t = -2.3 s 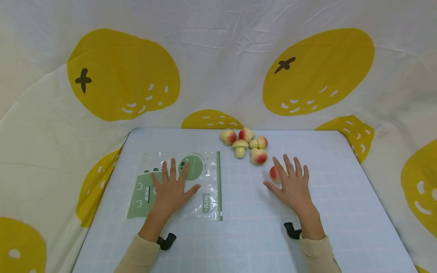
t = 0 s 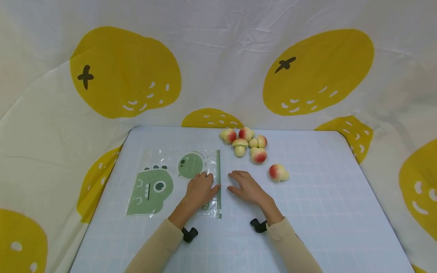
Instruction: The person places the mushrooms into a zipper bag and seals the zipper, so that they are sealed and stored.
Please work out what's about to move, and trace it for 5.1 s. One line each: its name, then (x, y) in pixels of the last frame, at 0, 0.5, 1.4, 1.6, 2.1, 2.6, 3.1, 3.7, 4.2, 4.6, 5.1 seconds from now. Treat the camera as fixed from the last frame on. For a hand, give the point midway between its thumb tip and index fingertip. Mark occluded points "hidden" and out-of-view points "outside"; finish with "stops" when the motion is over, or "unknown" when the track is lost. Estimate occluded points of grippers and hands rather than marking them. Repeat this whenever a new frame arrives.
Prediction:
left hand: (214, 187) (216, 190) (214, 189) (213, 187) (213, 180) (214, 185) (207, 186) (199, 184) (195, 190) stops
right hand: (228, 183) (229, 184) (222, 186) stops

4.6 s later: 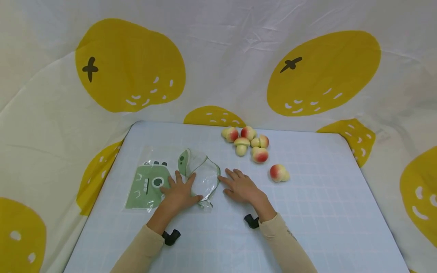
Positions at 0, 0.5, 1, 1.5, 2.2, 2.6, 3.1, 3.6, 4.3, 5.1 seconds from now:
right hand: (221, 185) (220, 185) (237, 176) (270, 171) (284, 167) (294, 166) (291, 170) (287, 173) (283, 175) (281, 174)

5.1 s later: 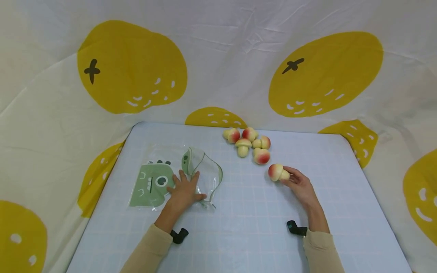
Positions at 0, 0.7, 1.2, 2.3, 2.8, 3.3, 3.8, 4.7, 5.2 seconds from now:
cream toy mushroom with red cap: (278, 173) (268, 169) (251, 168) (212, 171) (212, 168) (211, 164) (208, 163) (198, 160) (199, 160)
right hand: (283, 175) (274, 171) (257, 169) (216, 173) (214, 168) (213, 165) (215, 166) (209, 167) (208, 167)

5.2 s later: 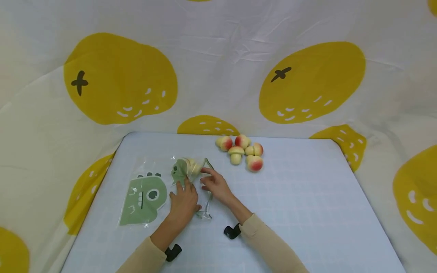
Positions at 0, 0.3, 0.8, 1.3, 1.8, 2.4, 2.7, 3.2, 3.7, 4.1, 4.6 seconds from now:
cream toy mushroom with red cap: (190, 168) (192, 167) (188, 168) (185, 169) (182, 167) stops
right hand: (200, 176) (201, 176) (198, 175) (195, 172) (192, 175) (207, 177) (222, 175) (249, 168) (267, 164) (264, 161) (258, 158)

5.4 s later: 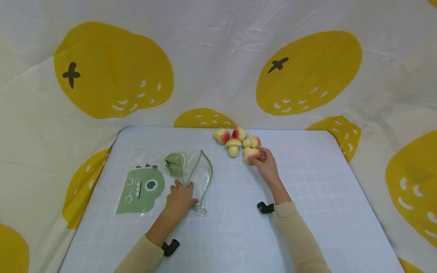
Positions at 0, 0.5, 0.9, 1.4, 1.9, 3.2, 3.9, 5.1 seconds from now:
cream toy mushroom with red cap: (251, 155) (252, 155) (250, 158) (247, 159) (237, 162) (204, 172) (203, 173) (191, 169)
right hand: (254, 153) (255, 154) (254, 157) (250, 159) (241, 161) (205, 171) (203, 172) (199, 175)

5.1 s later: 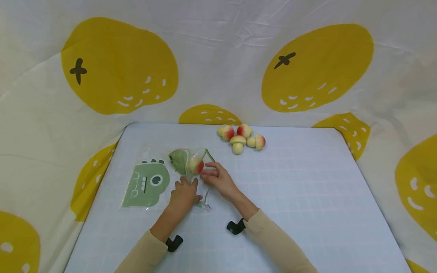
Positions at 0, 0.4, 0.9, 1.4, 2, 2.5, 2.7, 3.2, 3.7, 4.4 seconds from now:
cream toy mushroom with red cap: (195, 165) (193, 159) (189, 158) (190, 161) stops
right hand: (203, 172) (202, 167) (198, 166) (202, 169) (219, 165) (234, 161) (242, 157) (259, 144) (262, 137) (261, 139)

